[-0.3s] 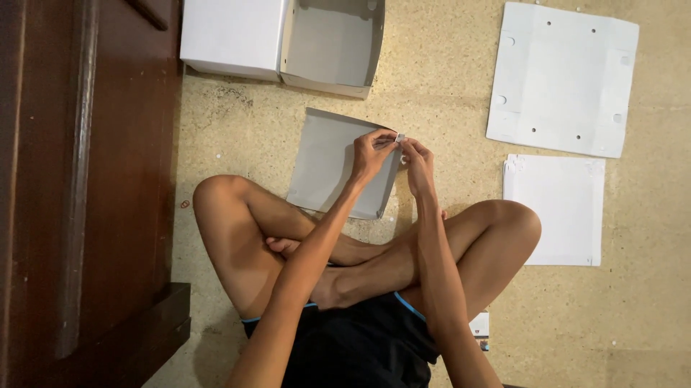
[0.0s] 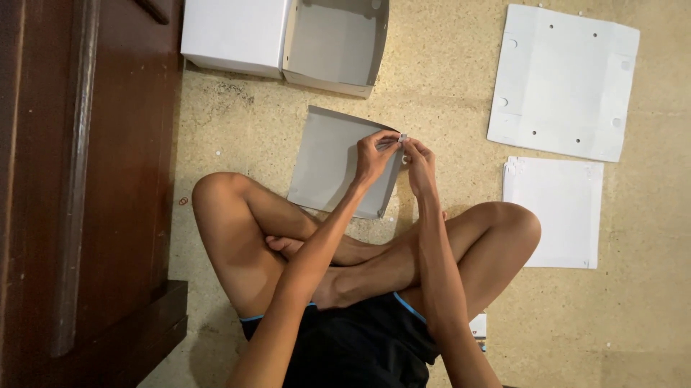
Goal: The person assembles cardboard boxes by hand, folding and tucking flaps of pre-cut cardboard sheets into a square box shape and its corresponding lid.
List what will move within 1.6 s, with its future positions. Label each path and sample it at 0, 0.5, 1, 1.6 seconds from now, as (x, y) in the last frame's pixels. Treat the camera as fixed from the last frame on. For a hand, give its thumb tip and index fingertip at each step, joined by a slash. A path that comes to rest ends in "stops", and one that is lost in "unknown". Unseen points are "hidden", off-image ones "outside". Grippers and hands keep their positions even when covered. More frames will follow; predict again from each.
gray cardboard box lid: (345, 163) (345, 163) (342, 156) (359, 176)
left hand: (402, 143)/(402, 135) (400, 147)/(402, 139) (401, 146)/(405, 140) (414, 202)/(418, 195)
right hand: (402, 140)/(400, 143) (402, 140)/(398, 138) (402, 142)/(402, 139) (420, 191)/(420, 188)

